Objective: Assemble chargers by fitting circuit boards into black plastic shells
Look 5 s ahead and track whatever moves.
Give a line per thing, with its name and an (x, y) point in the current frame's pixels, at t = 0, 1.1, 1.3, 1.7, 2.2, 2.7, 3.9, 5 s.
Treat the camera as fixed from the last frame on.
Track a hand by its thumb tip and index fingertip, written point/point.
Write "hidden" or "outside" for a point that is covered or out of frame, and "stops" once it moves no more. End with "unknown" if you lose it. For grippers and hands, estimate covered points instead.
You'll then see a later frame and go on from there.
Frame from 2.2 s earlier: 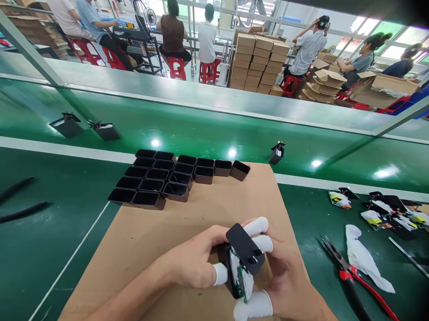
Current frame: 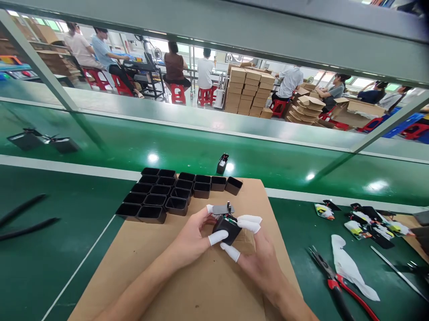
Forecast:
black plastic charger shell: (227, 232) (228, 243) (229, 241) (223, 238) (226, 237) (260, 238) (224, 236) (230, 279)
circuit board with black plug cap: (227, 216) hidden hidden (239, 233) (237, 233) hidden (229, 233) (238, 276)
left hand: (228, 231)/(227, 214) (216, 247)/(219, 250) (217, 244)/(222, 251) (230, 248)/(233, 229) (237, 249)/(223, 226) (204, 219)/(211, 206) (210, 219)/(211, 213) (211, 220)/(211, 214)
right hand: (228, 241)/(235, 225) (230, 246)/(236, 234) (225, 248)/(235, 224) (239, 244)/(236, 222) (235, 244)/(233, 217) (266, 223)/(250, 215) (235, 247)/(227, 234) (241, 306)/(231, 285)

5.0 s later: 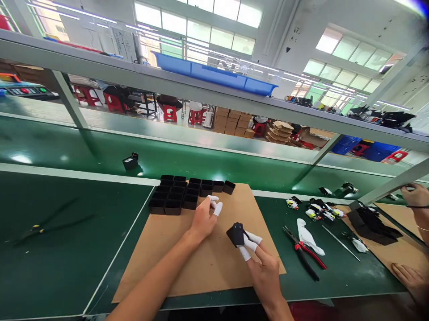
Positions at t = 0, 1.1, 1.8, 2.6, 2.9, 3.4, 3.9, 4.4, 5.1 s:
black plastic charger shell: (234, 235) (237, 240) (233, 246) (249, 245) (244, 239) (221, 270) (222, 271) (214, 272) outside
circuit board with black plug cap: (239, 233) (250, 235) (238, 244) (255, 234) (257, 237) (227, 254) (236, 261) (234, 268) outside
left hand: (219, 204)/(218, 203) (220, 204)/(219, 202) (221, 205)/(220, 203) (222, 207)/(221, 204) (237, 262)/(244, 231) (215, 281)/(217, 269) (211, 278)/(218, 269) (218, 281)/(222, 260) outside/(257, 285)
right hand: (242, 248)/(235, 237) (250, 250)/(250, 241) (242, 259)/(235, 248) (259, 249)/(252, 242) (252, 247)/(254, 242) (236, 262)/(230, 259) (234, 265)/(230, 251) (242, 258)/(236, 244) outside/(305, 283)

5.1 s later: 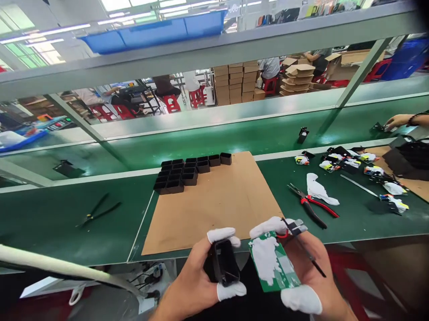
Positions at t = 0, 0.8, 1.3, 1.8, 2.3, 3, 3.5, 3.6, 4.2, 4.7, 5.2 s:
black plastic charger shell: (225, 262) (234, 286) (238, 295) (233, 293) (232, 291) (233, 291) (240, 287) (240, 286) (232, 285) stops
circuit board with black plug cap: (271, 262) (282, 281) (270, 291) (255, 304) (250, 298) (248, 296) (277, 297) (276, 296) (248, 283) stops
left hand: (241, 297)/(229, 236) outside/(233, 253) outside/(234, 261) outside/(244, 264) outside/(244, 262) outside/(245, 262) outside/(241, 256) outside/(242, 256) outside/(236, 250) outside/(230, 247) outside/(232, 249)
right hand: (278, 298)/(266, 231) outside/(281, 230) unknown

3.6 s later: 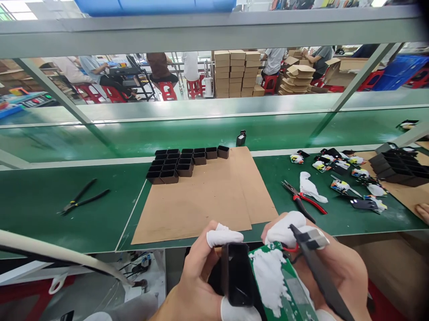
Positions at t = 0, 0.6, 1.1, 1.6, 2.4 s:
black plastic charger shell: (238, 275) (230, 274) (228, 273) (231, 274) (246, 278)
circuit board with black plug cap: (279, 284) (248, 270) (244, 270) (244, 268) (254, 277)
left hand: outside/(241, 245) outside/(235, 240) outside/(229, 237) outside/(230, 239) outside/(232, 240)
right hand: (288, 314)/(282, 250) (243, 315)/(254, 254) (242, 301)/(250, 261) (238, 320)/(246, 261) (245, 317)/(243, 261)

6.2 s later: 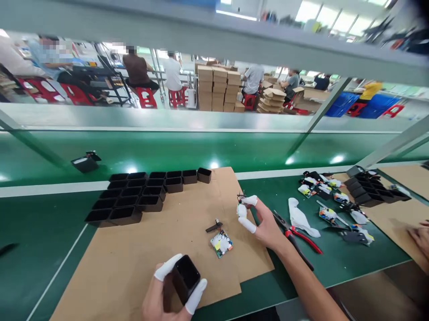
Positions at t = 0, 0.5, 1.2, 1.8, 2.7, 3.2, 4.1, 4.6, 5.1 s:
black plastic charger shell: (186, 278) outside outside outside hidden hidden hidden hidden hidden
circuit board with black plug cap: (243, 210) (241, 313) outside hidden hidden hidden hidden hidden hidden
left hand: (197, 279)/(179, 261) outside/(184, 313) outside outside unknown
right hand: (241, 218)/(241, 204) outside/(233, 281) unknown

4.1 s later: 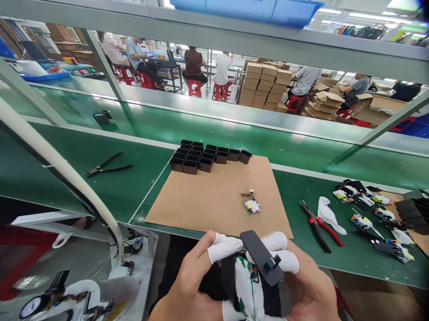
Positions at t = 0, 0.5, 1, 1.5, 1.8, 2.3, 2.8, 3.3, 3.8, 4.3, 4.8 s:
black plastic charger shell: (231, 280) (229, 280) (227, 282) (227, 280) (233, 274) (223, 263) (232, 238) (234, 243) (234, 242) (214, 207) (220, 208)
circuit board with black plug cap: (249, 285) (249, 287) (245, 288) (240, 282) (234, 270) (231, 232) (234, 220) (236, 225) (235, 215) (216, 200) (222, 204)
left hand: (255, 311)/(241, 244) (258, 314)/(242, 248) (254, 318)/(241, 249) (248, 311)/(235, 243) outside/(226, 241) (202, 238)/(224, 234) (228, 243)/(218, 227) (233, 255)/(219, 242) (230, 251)/(216, 233) (214, 209)/(214, 207) (218, 218)/(220, 208)
right hand: outside/(268, 276) outside/(266, 278) outside/(263, 275) outside/(243, 269) (238, 320)/(239, 248) (236, 278)/(242, 240) (243, 248)/(241, 223) (248, 238)/(240, 220) (245, 235)/(241, 214) (228, 204)/(223, 187) (238, 209)/(221, 192)

